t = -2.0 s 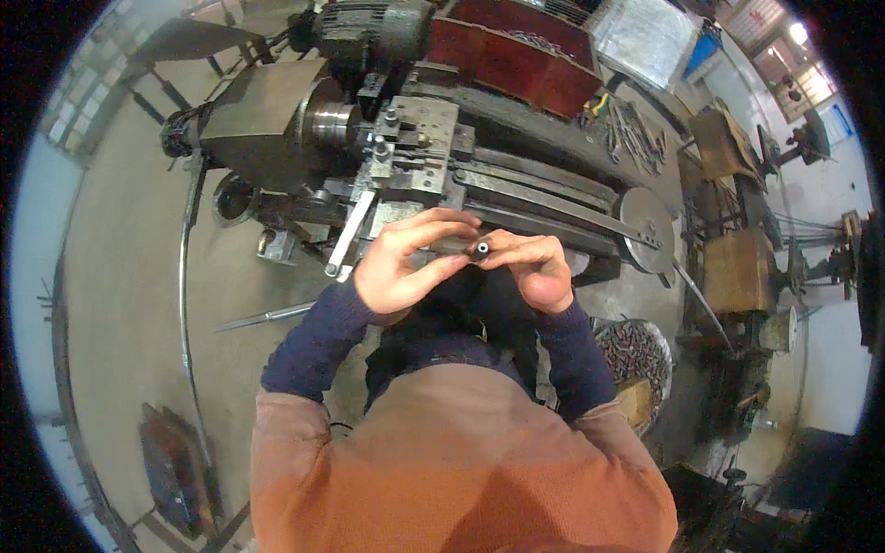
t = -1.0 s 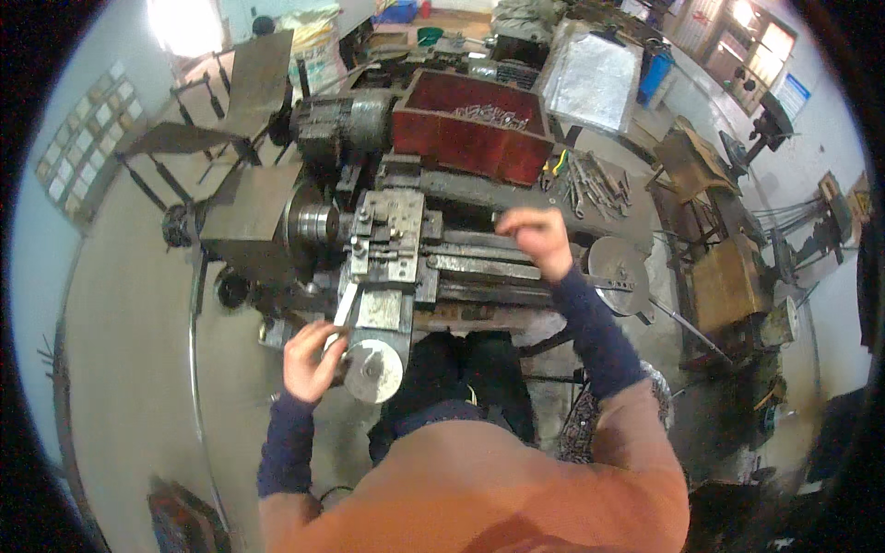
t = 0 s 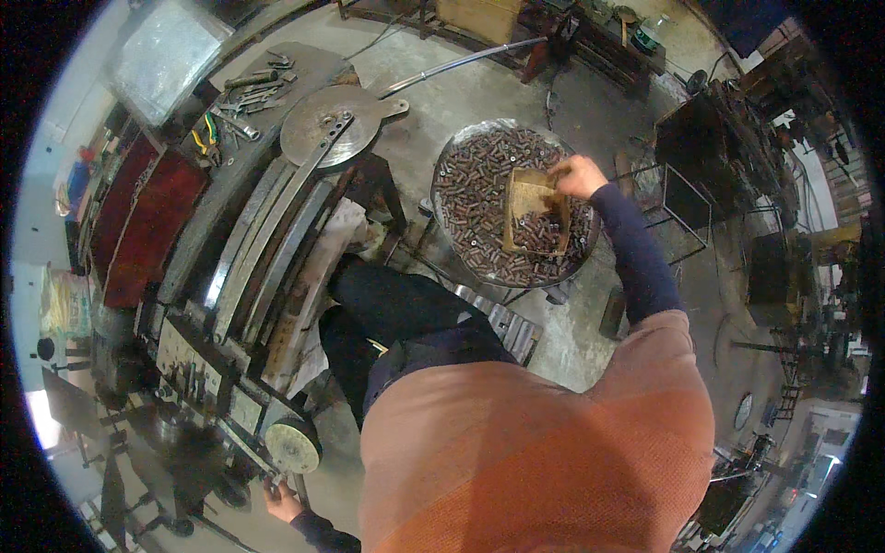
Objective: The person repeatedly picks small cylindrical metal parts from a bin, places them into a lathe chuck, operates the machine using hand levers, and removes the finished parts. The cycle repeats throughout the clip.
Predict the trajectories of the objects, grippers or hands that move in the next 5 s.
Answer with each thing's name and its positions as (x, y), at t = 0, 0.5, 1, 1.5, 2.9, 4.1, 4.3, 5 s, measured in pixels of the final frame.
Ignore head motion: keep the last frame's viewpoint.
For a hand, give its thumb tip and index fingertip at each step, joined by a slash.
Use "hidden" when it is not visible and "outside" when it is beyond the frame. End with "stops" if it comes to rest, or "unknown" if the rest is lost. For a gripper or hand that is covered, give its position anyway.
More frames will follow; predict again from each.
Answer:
small cylindrical metal part: hidden hidden hidden (521, 222) (280, 323) (250, 385) (247, 386) (260, 387)
left hand: (281, 481)/(267, 476) (285, 484)/(276, 475) (285, 481)/(276, 472) (289, 482)/(281, 474) (242, 390)/(240, 374) (243, 393)/(263, 376) (242, 394)/(263, 380) (269, 397)/(267, 390)
right hand: (557, 187)/(550, 173) (523, 222)/(512, 215) (521, 217)/(512, 209) (528, 221)/(516, 212) (333, 334)/(297, 331) (286, 377)/(254, 395) (284, 382)/(253, 397) (298, 390)/(272, 389)

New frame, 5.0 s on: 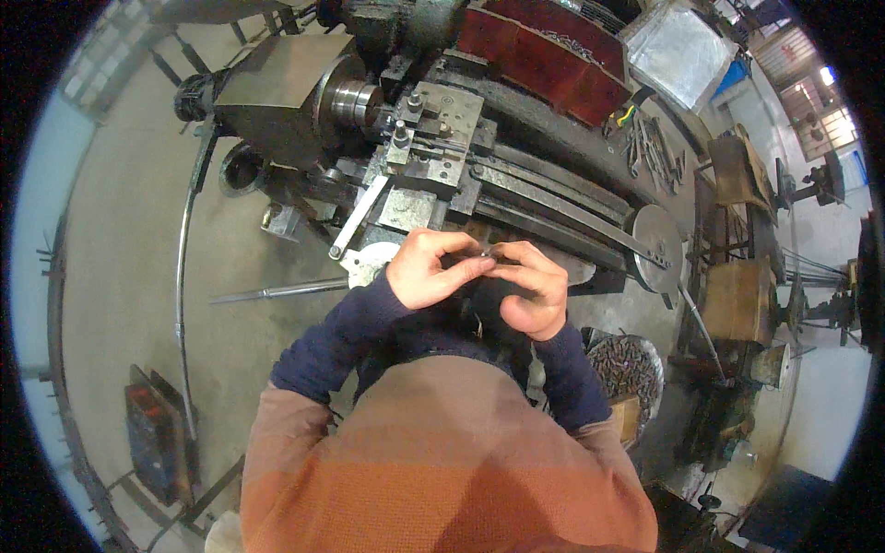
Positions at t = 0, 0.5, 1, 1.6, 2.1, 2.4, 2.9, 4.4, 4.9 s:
small cylindrical metal part: (488, 253) (486, 266) (475, 254) (395, 93) (385, 114) hidden hidden hidden hidden
slim dark metal hand tool: hidden (452, 265) (444, 256) (170, 237) hidden hidden hidden (219, 293) (212, 293)
long curved steel lever: (182, 242) (182, 242) (182, 242) (176, 213) (181, 236) (183, 223) (141, 227) stops
steel lever with large grey disc: (682, 288) (682, 288) (682, 288) hidden hidden hidden hidden (677, 293) (669, 305)
left hand: (483, 266)/(477, 256) (480, 276)/(486, 261) (469, 264)/(475, 254) (177, 245)/(175, 228) (201, 303)/(188, 301) (193, 296)/(187, 295) (138, 265)/(133, 263) (215, 294)/(222, 289) (212, 296)/(215, 287)
right hand: (503, 302)/(492, 269) (505, 313)/(487, 277) (496, 306)/(473, 273) (423, 117)/(404, 107) (400, 115)/(392, 110) (392, 112)/(398, 108) (393, 109)/(402, 106) (680, 331)/(685, 332) (654, 350)/(665, 352)

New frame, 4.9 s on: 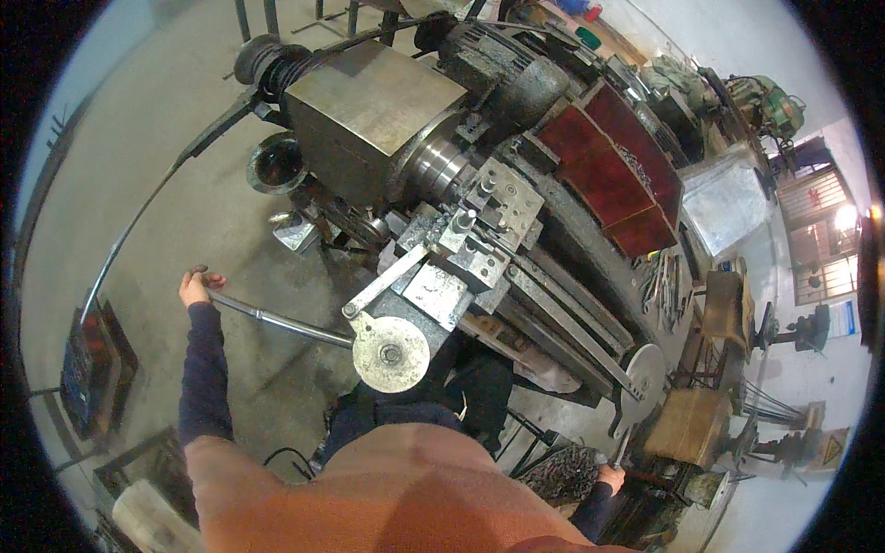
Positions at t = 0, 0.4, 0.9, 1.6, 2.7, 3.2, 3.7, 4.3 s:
slim dark metal hand tool: (198, 270) (198, 259) hidden hidden hidden hidden hidden (147, 167)
long curved steel lever: (149, 202) (149, 202) (149, 202) (149, 202) (149, 202) (149, 202) (149, 202) (156, 176)
steel lever with pale round hub: (279, 321) (281, 313) (303, 297) (319, 272) (315, 262) stops
steel lever with large grey disc: (631, 429) (630, 427) (637, 427) (625, 424) (649, 423) stops
lathe carriage with tool block: (487, 221) (494, 223) (498, 216) (504, 207) stops
left hand: (197, 273)/(202, 264) (198, 265)/(202, 256) (238, 229)/(245, 233) (277, 192)/(278, 195) (281, 226)/(273, 225) (277, 226)/(273, 222) (289, 231)/(284, 226) (150, 181)/(145, 172)
right hand: (603, 464)/(612, 468) (602, 463)/(613, 467) (631, 451)/(639, 451) (609, 460)/(614, 468) (594, 443)/(609, 432) (592, 429)/(600, 417) (596, 425)/(605, 410) (456, 194)/(457, 176)

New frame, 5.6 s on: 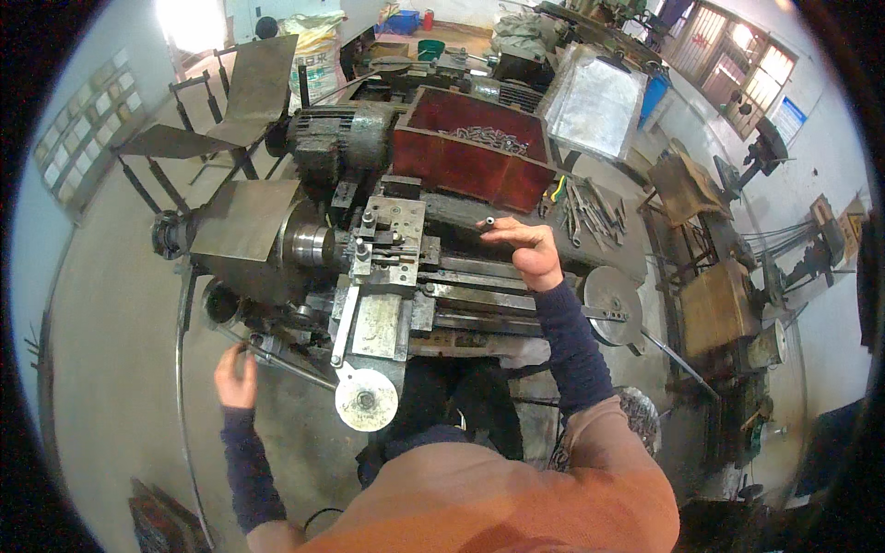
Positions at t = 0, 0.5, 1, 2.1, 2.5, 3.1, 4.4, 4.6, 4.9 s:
small cylindrical metal part: (489, 221) (517, 131) hidden hidden hidden hidden hidden hidden hidden
small cylindrical metal part: hidden hidden hidden (600, 464) (605, 459) (555, 369) (459, 346) (451, 348) (441, 350)
left hand: (249, 359)/(240, 346) (301, 332)/(296, 328) (285, 328)/(279, 321) (282, 317)/(274, 311) (284, 318)/(277, 312) (404, 351)/(406, 336) (455, 352)/(455, 356) (441, 350)/(449, 353) (423, 348)/(440, 359)
right hand: (515, 258)/(487, 235) (527, 165)/(518, 140) (638, 379)/(637, 365) (595, 470)/(599, 461) (600, 466)/(598, 460) (570, 411)/(552, 380) (478, 389)/(465, 354) (474, 388)/(458, 355) (463, 390)/(445, 360)

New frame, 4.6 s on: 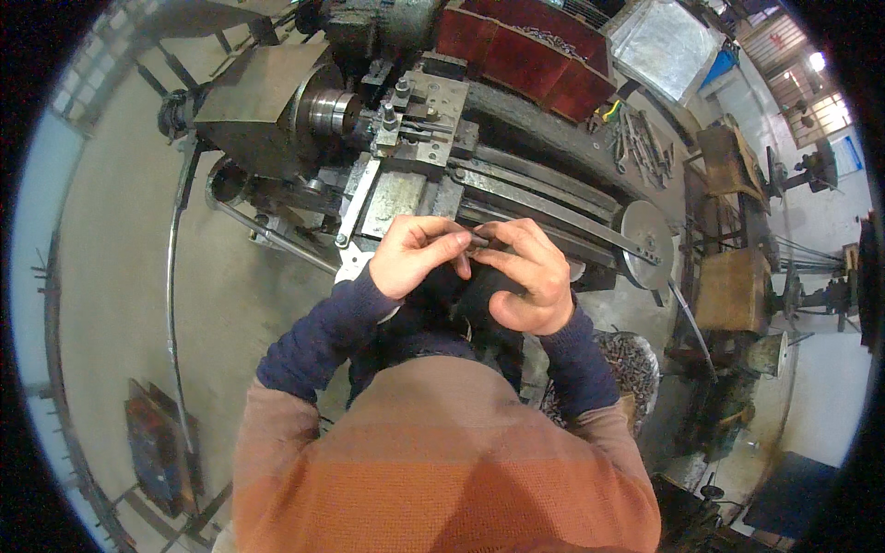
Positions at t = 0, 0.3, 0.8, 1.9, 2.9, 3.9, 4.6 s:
small cylindrical metal part: (478, 241) (467, 240) (461, 236) (414, 235) (422, 231) (434, 241) (423, 238)
slim dark metal hand tool: hidden hidden hidden (377, 250) (387, 249) (396, 251) (387, 248)
left hand: (466, 240)/(474, 247) (445, 236)/(462, 252) (437, 233)/(454, 250) (401, 247)/(401, 233) (411, 246)/(419, 223) (423, 249)/(434, 226) (415, 248)/(425, 229)
right hand: (496, 292)/(485, 250) (484, 292)/(469, 252) (482, 285)/(464, 248) (438, 277)/(422, 247) (443, 277)/(429, 249) (452, 284)/(434, 256) (453, 276)/(432, 252)

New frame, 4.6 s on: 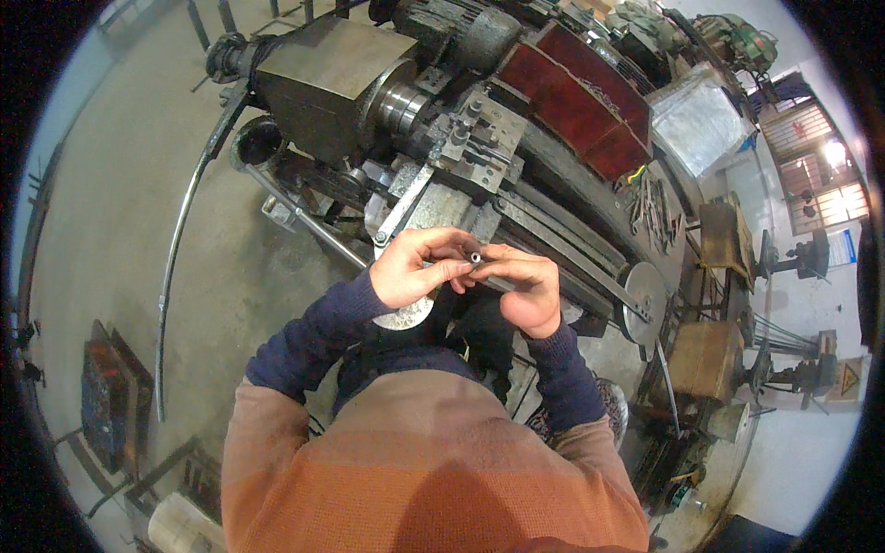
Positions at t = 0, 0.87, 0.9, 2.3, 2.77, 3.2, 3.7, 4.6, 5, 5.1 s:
small cylindrical metal part: (474, 257) (456, 228) (453, 208) (427, 130) hidden hidden hidden hidden hidden hidden
slim dark metal hand tool: (437, 259) hidden hidden hidden hidden (243, 206) hidden hidden hidden hidden
long curved steel lever: (180, 221) (180, 221) (180, 221) (151, 179) (152, 190) stops
steel lever with pale round hub: (311, 224) (311, 224) (311, 224) (311, 224) (311, 224) (311, 224) (323, 230) (321, 231) (294, 284) (291, 293)
steel lever with large grey disc: (658, 343) (658, 343) (658, 343) (658, 343) (658, 343) (661, 351) (643, 357) (651, 346) (641, 354) (640, 355)
left hand: (466, 265)/(477, 250) (419, 236)/(426, 219) (400, 225)/(406, 203) (140, 210)/(135, 193) (265, 214)/(261, 207) (250, 209)/(245, 200) (268, 181)/(266, 179) (259, 174)/(257, 180) (213, 265)/(211, 268) (210, 279)/(208, 281)
right hand: (496, 299)/(477, 272) (488, 260)/(464, 242) (481, 240)/(463, 221) (434, 139)/(429, 130) (600, 251)/(601, 227) (652, 368)/(662, 362) (629, 401)/(638, 404) (656, 373)/(663, 377) (635, 399)/(640, 407) (629, 406)/(633, 413)

